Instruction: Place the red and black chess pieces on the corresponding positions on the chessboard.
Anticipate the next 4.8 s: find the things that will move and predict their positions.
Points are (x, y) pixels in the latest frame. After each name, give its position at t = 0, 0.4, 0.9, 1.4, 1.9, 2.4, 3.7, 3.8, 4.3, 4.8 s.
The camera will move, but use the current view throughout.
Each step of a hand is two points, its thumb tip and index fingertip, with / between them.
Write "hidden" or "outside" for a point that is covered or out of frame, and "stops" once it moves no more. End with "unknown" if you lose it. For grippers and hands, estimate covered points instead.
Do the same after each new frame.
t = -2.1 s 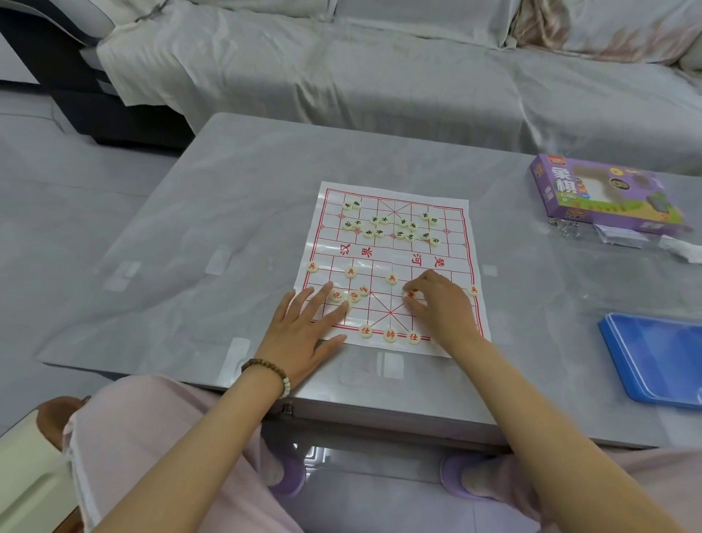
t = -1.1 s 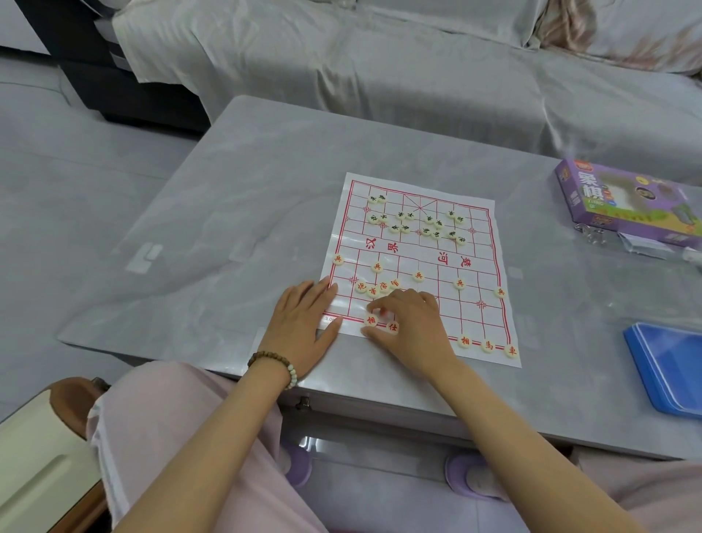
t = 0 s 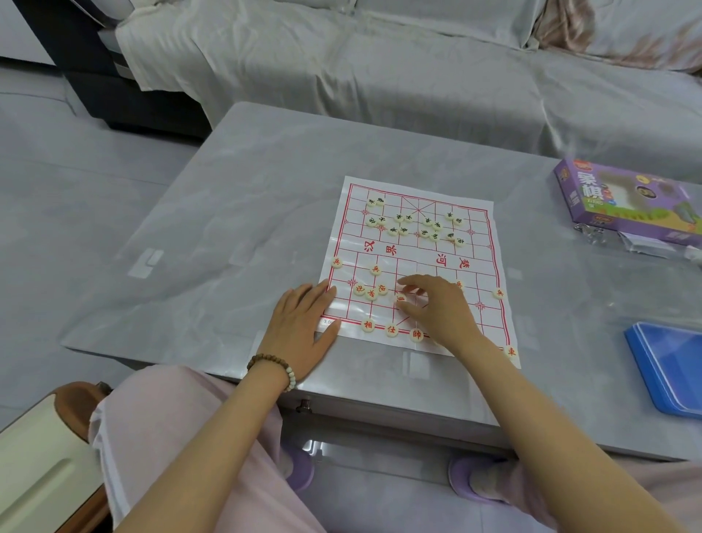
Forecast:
round chess piece, red horse: (383, 289) (383, 294) (343, 319) stops
round chess piece, red chariot: (371, 293) (371, 293) (372, 293) (373, 293) (375, 292) (370, 290) (321, 317) stops
round chess piece, red cannon: (400, 297) hidden hidden hidden hidden (382, 288) stops
left hand: (339, 318)/(332, 282) (329, 307)/(326, 280) (323, 307)/(323, 282) (326, 306)/(324, 281) (324, 304)/(323, 283) (297, 304)/(298, 285) (287, 299)/(289, 285) (290, 297)/(289, 282) (372, 288)/(352, 275) (357, 277)/(351, 267)
right hand: (395, 298)/(397, 282) (378, 298)/(381, 288) (337, 320)/(340, 303) (350, 301)/(353, 287) (368, 294)/(371, 284) (362, 291)/(366, 280) (322, 310)/(324, 294) (350, 290)/(353, 275) (376, 291)/(385, 281) (378, 290)/(380, 281)

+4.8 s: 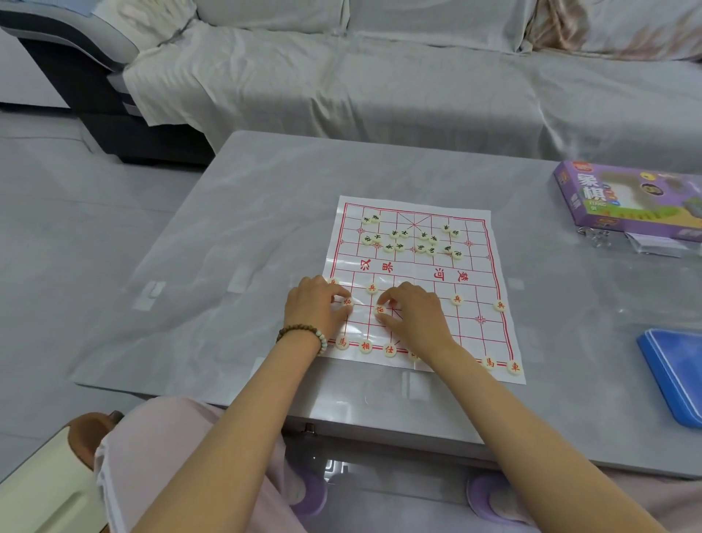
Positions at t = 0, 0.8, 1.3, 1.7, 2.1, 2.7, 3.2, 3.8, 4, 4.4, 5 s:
round chess piece, red cannon: (381, 309) (423, 294) (461, 314) (454, 315) (487, 317) (481, 319) stops
round chess piece, black general: (446, 229) (446, 229) (446, 229) (446, 229) (446, 229) (446, 229) (446, 229) (446, 229) (446, 229) (446, 229) (422, 216)
left hand: (353, 297)/(347, 287) (361, 294)/(349, 275) (356, 297)/(347, 289) (356, 297)/(345, 287) (437, 324)/(427, 297) (440, 335)/(431, 312) (430, 313)/(427, 300) (412, 267)/(400, 247) (423, 265)/(409, 243) (395, 223)/(374, 205) (355, 211)/(351, 201)
right hand: (375, 309)/(378, 299) (418, 298)/(421, 286) (457, 317)/(457, 305) (448, 317)/(449, 306) (483, 318)/(484, 307) (476, 319)/(477, 309) (479, 304)/(480, 291) (452, 264)/(452, 247) (452, 261)/(448, 250) (454, 235)/(454, 227) (419, 216)/(421, 211)

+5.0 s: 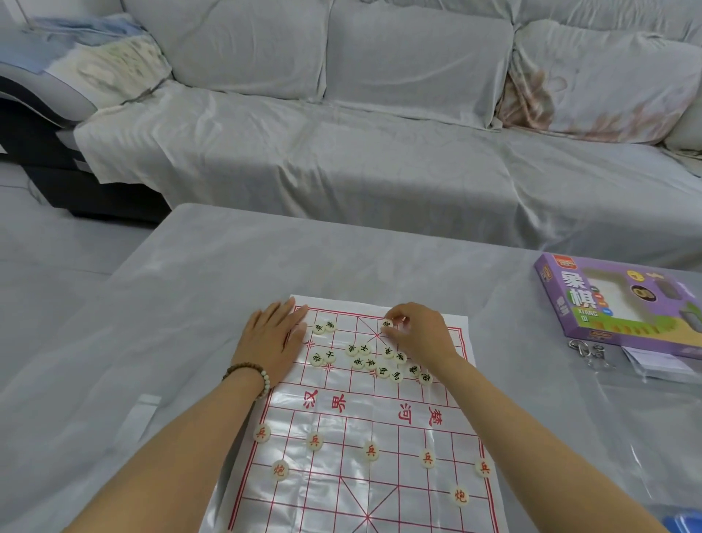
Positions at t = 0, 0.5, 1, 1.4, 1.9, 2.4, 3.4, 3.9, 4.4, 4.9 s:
round chess piece, black cannon: (317, 358) (317, 358) (317, 358) (317, 358) (321, 353) (307, 342) stops
round chess piece, black soldier: (319, 327) (319, 327) (319, 327) (319, 327) (319, 327) (318, 331) (315, 338) (297, 370) (289, 363) (283, 359)
left hand: (302, 323)/(303, 301) (304, 326)/(303, 301) (304, 327)/(303, 301) (300, 321)/(302, 301) (295, 316)/(300, 299) (290, 314)/(295, 296) (287, 315)/(296, 304) (255, 344)/(268, 320) stops
right hand: (383, 324)/(386, 316) (370, 324)/(386, 319) (376, 319)/(380, 314) (362, 314)/(369, 302) (316, 356)/(320, 343) (303, 342)/(304, 331) (308, 339)/(312, 327) (285, 373)/(297, 351) (286, 364)/(290, 349) (278, 358)/(281, 348)

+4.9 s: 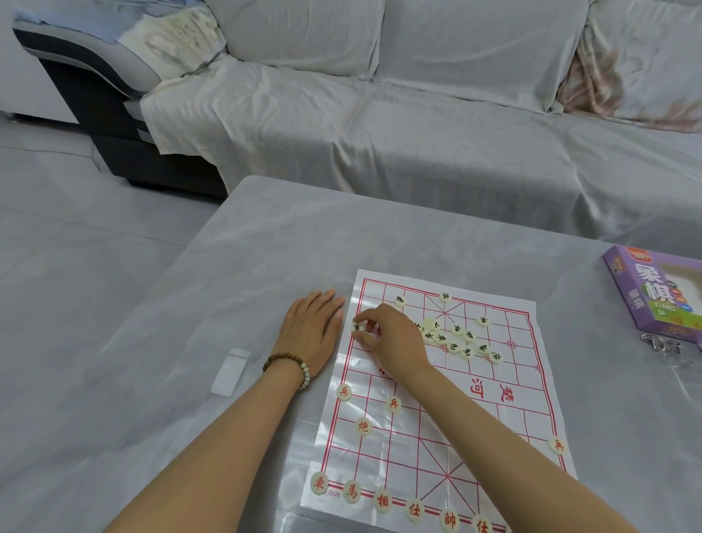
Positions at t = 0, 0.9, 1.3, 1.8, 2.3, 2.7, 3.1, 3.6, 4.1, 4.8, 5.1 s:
round chess piece, black chariot: hidden (427, 326) (427, 328) (427, 308) (457, 342) (521, 335) (524, 311) (529, 313) stops
round chess piece, black soldier: (484, 321) (484, 321) (484, 321) (484, 321) (484, 321) (484, 321) (484, 321) (484, 321) (490, 319) (538, 368) (539, 368)
left hand: (339, 311)/(340, 292) (397, 318)/(396, 296) (401, 325)/(414, 316) (396, 318)/(401, 309) (448, 343)/(449, 342) (503, 338)/(500, 339) (495, 344)/(472, 306) (497, 357)/(467, 313) (490, 373)/(472, 331) (508, 407)/(490, 367) (506, 405)/(489, 368)
right hand: (353, 326)/(354, 317) (421, 320)/(425, 317) (420, 330)/(427, 317) (431, 298)/(424, 303) (459, 352)/(456, 333) (514, 341)/(515, 327) (522, 314)/(523, 303) (526, 314)/(526, 306) (485, 322)/(485, 314) (534, 370)/(531, 357) (536, 370)/(535, 358)

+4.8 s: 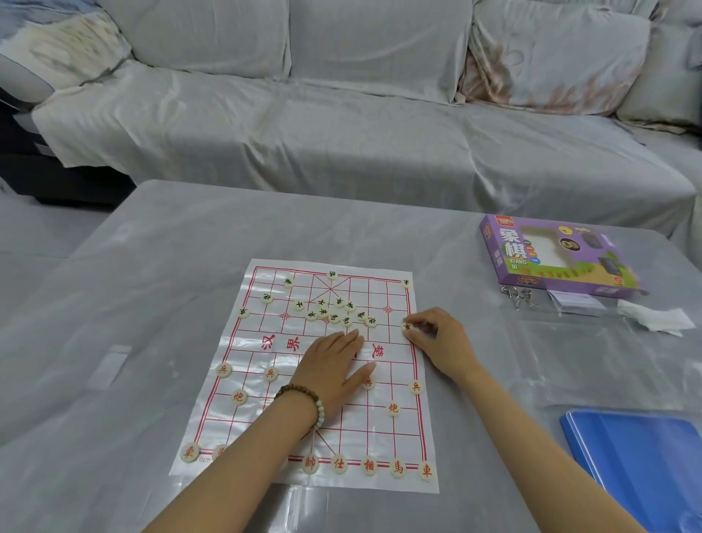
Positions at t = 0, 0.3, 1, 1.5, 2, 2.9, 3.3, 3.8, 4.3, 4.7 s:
round chess piece, black cannon: (372, 321) (372, 321) (393, 304) stops
round chess piece, black chariot: (349, 306) (349, 306) (349, 306) (349, 306) (363, 296) (331, 270) (263, 262) (265, 269) (257, 270) (257, 269)
left hand: (371, 360)/(364, 330) (370, 359)/(364, 331) (350, 342)/(346, 312) (355, 350)/(348, 315) (353, 331)/(345, 299) (241, 299)/(237, 277) (222, 294)/(234, 275) (224, 296)/(237, 277) (225, 296)/(237, 277) (232, 299)/(232, 276)
right hand: (405, 328)/(405, 318) (406, 328)/(408, 318) (387, 304)/(391, 297) (366, 313)/(368, 299) (361, 297)/(364, 289) (324, 271)/(328, 267) (259, 260)/(262, 260) (263, 263)/(268, 262) (253, 262)/(261, 256) (318, 264)/(319, 263)

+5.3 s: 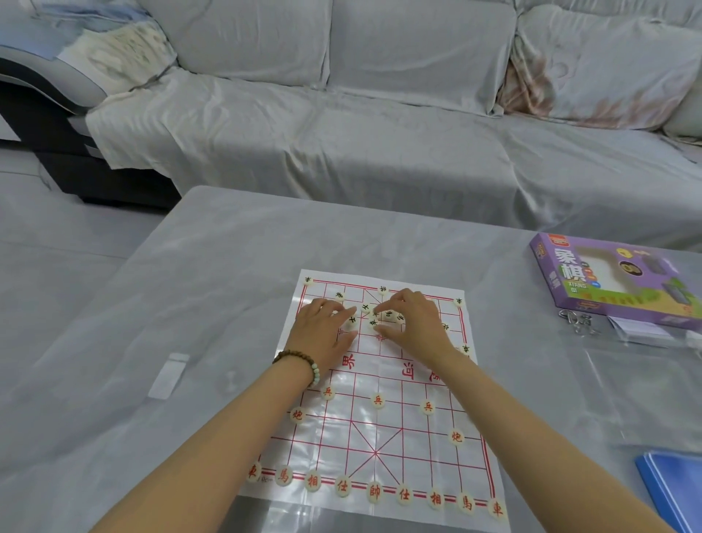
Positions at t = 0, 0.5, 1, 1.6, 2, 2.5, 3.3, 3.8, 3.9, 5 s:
round chess piece, black advisor: (351, 323) (340, 290) (362, 287) (364, 287) (365, 287) (365, 287) (365, 287) (365, 287) (365, 287) hidden
round chess piece, black advisor: (366, 309) (364, 307) (415, 296) (408, 288) (407, 292) stops
round chess piece, black elephant: (419, 323) (419, 323) (419, 323) (419, 323) (419, 323) (419, 323) (419, 323) (420, 323) (421, 317) (420, 294)
left hand: (355, 324)/(355, 301) (348, 288)/(337, 282) (371, 281)/(362, 277) (370, 285)/(363, 276) (387, 288)/(380, 276) (390, 288)/(383, 280) (379, 297)/(372, 286) (383, 318)/(376, 300) (385, 314)/(378, 298) (387, 299)/(379, 281)
right hand: (373, 322)/(374, 308) (357, 304)/(361, 294) (411, 295)/(411, 287) (400, 284)/(406, 282) (409, 293)/(403, 285) (405, 293)/(406, 286) (409, 303)/(412, 296) (416, 322)/(413, 311) (417, 314)/(416, 306) (416, 294)/(419, 285)

